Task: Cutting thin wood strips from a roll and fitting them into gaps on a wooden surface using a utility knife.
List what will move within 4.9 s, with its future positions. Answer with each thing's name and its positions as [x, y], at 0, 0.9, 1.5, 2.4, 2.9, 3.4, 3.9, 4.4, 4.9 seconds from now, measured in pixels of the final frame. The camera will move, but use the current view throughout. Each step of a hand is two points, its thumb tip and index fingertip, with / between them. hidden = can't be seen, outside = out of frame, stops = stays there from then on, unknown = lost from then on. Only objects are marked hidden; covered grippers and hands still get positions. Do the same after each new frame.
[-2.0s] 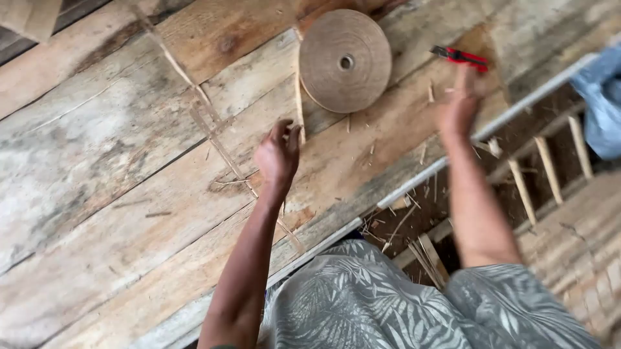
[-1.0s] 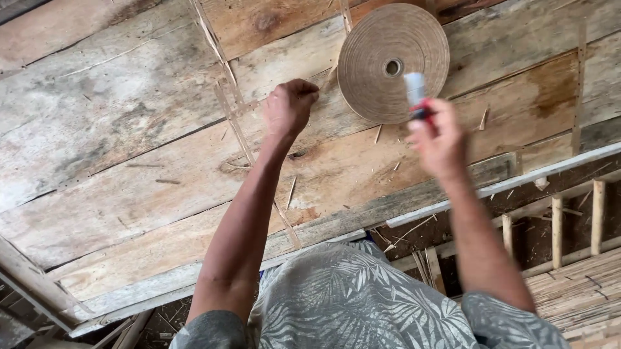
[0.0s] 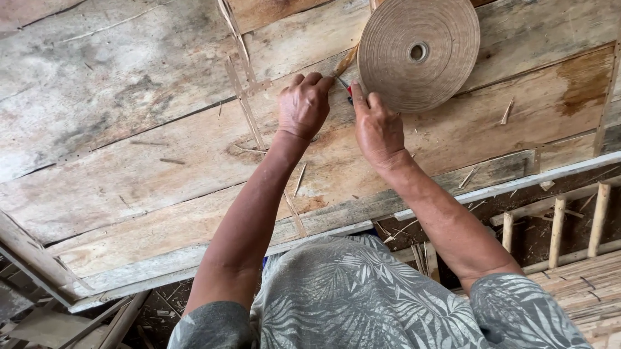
red utility knife: [349, 92] [350, 88] [351, 113] [360, 132] stops
cup with yellow sponge: hidden hidden hidden outside outside outside [312, 63] [285, 85] [285, 85]
short perforated tape strip: hidden [327, 77] [353, 107] [394, 155] [412, 108] [362, 135] [213, 198] [208, 189] [216, 159]
left hand: [321, 87]/[331, 86] [323, 85]/[321, 85] [321, 127]/[301, 117] [387, 153]/[381, 154] [413, 111]/[399, 107] [364, 139]/[350, 127] [203, 200]/[202, 157] [170, 220]/[177, 134] [199, 174]/[173, 102]
right hand: [361, 112]/[353, 85] [355, 108]/[350, 81] [355, 126]/[352, 103] outside unknown

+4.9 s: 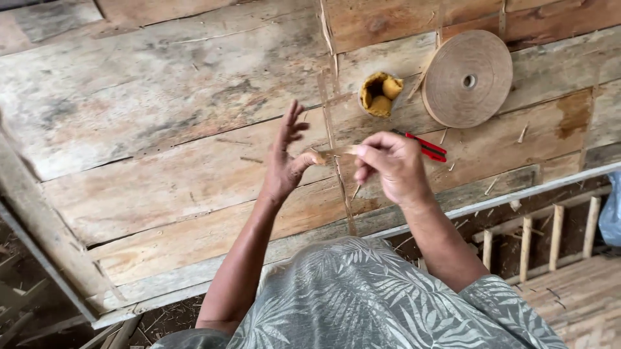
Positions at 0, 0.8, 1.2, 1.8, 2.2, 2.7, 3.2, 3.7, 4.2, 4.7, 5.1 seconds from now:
cup with yellow sponge: [380, 94] [382, 94] [384, 94] [394, 80] [395, 75] [398, 78] [401, 78] [403, 87] stops
short perforated tape strip: [335, 152] hidden hidden hidden hidden hidden hidden hidden [462, 34] [357, 41] [217, 7]
left hand: [321, 164]/[291, 101] [389, 77]/[387, 57] [381, 87]/[384, 75] [390, 81]/[384, 76] [387, 80]/[384, 74] [382, 77]/[382, 74] [388, 91]/[388, 70] [391, 93]/[390, 69] [398, 89]/[387, 64] [211, 24]/[207, 3] [213, 28]/[200, 5]
right hand: [358, 150]/[358, 151] [386, 92]/[387, 89] [385, 92]/[386, 90] [393, 86]/[396, 88] [390, 83]/[395, 86] [404, 78]/[407, 81] [406, 77]/[412, 76] [412, 85]/[416, 81] [484, 31]/[491, 32] [386, 44]/[391, 41] [240, 0]/[246, 5]

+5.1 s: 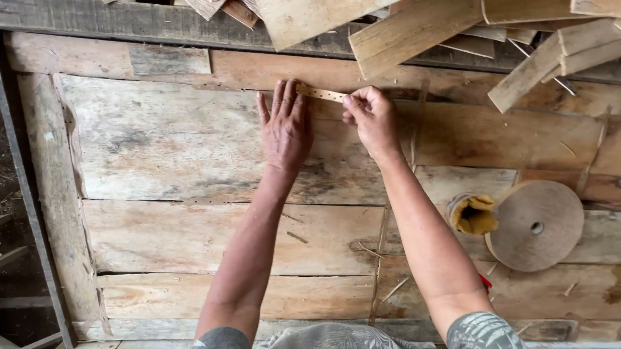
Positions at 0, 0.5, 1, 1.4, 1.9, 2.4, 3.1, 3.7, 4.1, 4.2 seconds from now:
short perforated tape strip: [322, 94] [383, 114] [320, 106] [342, 98] [340, 94] [333, 104] [339, 97] [341, 101] [335, 99] [335, 99]
left hand: [309, 108]/[306, 86] [313, 117]/[289, 86] [272, 116]/[259, 88] [335, 122]/[324, 88] [333, 125]/[315, 94] [318, 122]/[297, 94] [343, 124]/[320, 92] [341, 124]/[321, 93] [331, 128]/[322, 96] [331, 126]/[321, 93]
right hand: [349, 99]/[351, 101] [409, 125]/[410, 118] [349, 110]/[353, 112] [353, 97]/[360, 101] [364, 94]/[366, 100] [353, 108]/[358, 110] [351, 95]/[357, 99] [354, 98]/[371, 97] [335, 117]/[337, 96] [354, 119]/[360, 95]

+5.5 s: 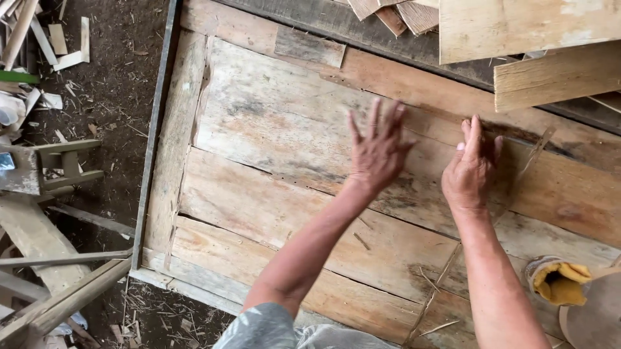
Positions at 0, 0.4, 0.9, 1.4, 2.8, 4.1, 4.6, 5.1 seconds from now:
left hand: [418, 139]/[404, 102] [349, 107]/[325, 75] [351, 104]/[328, 73] [321, 90]/[297, 62] [341, 86]/[339, 59] [300, 326]/[303, 314] outside/[266, 341] outside
right hand: [466, 144]/[478, 117] [466, 145]/[475, 118] [464, 146]/[470, 118] [457, 150]/[471, 121] [443, 142]/[464, 117] [379, 315]/[379, 307] outside outside

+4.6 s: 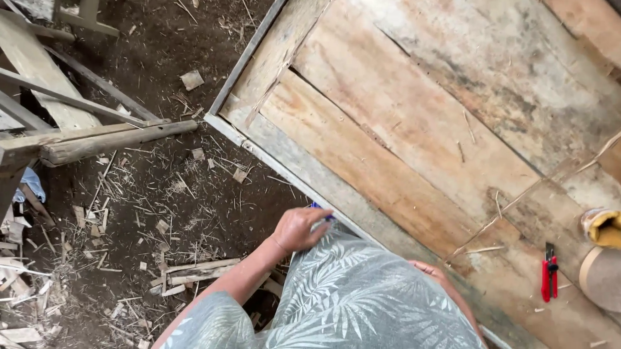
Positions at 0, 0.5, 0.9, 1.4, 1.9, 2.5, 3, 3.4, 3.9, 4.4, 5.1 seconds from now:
thick wood splinter: hidden hidden hidden hidden [599, 337] [599, 337] [599, 337] [599, 337] [602, 338] outside hidden
thin wood splinter: hidden [536, 348] [536, 348] [536, 348] [536, 348] [536, 348] [527, 330] hidden hidden hidden hidden
left hand: [331, 226]/[335, 214] [320, 245]/[322, 231] [315, 244]/[311, 238] [319, 240]/[303, 247] [374, 222]/[369, 212] [483, 310]/[502, 301] [513, 297]/[518, 289] [523, 301]/[524, 301] [531, 299]/[524, 293] [524, 302]/[519, 299] [488, 256]/[493, 241]
right hand: [409, 266]/[398, 261] [388, 289]/[384, 281] [387, 292]/[380, 281] [370, 242]/[372, 239] [373, 268]/[372, 266] [473, 344]/[475, 343] [519, 328]/[532, 334] outside [585, 333]/[599, 339] outside [577, 289]/[592, 303]

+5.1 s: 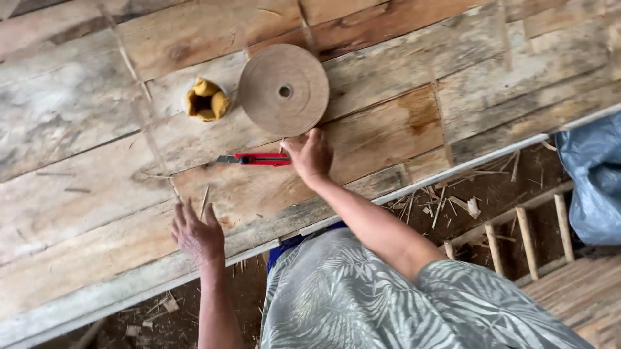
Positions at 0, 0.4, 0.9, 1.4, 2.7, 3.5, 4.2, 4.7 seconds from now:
roll of brown tape: [284, 90] [284, 90] [304, 63] [386, 94] stops
red utility knife: [256, 159] [256, 159] [256, 159] [256, 159] [256, 159] [253, 160] [354, 160] [360, 148]
left hand: [210, 207]/[190, 200] [272, 154]/[266, 151] [274, 147]/[269, 138] [302, 138]/[290, 125] [297, 140]/[298, 131] [242, 157]/[236, 146] [311, 133]/[306, 127] [323, 90]/[330, 73]
right hand: [283, 146]/[306, 137] [306, 130]/[315, 128] [336, 87]/[339, 85] [405, 119]/[407, 123] [328, 150]/[322, 137] [258, 159]/[250, 148] [351, 167]/[352, 155] [358, 153]/[360, 141]

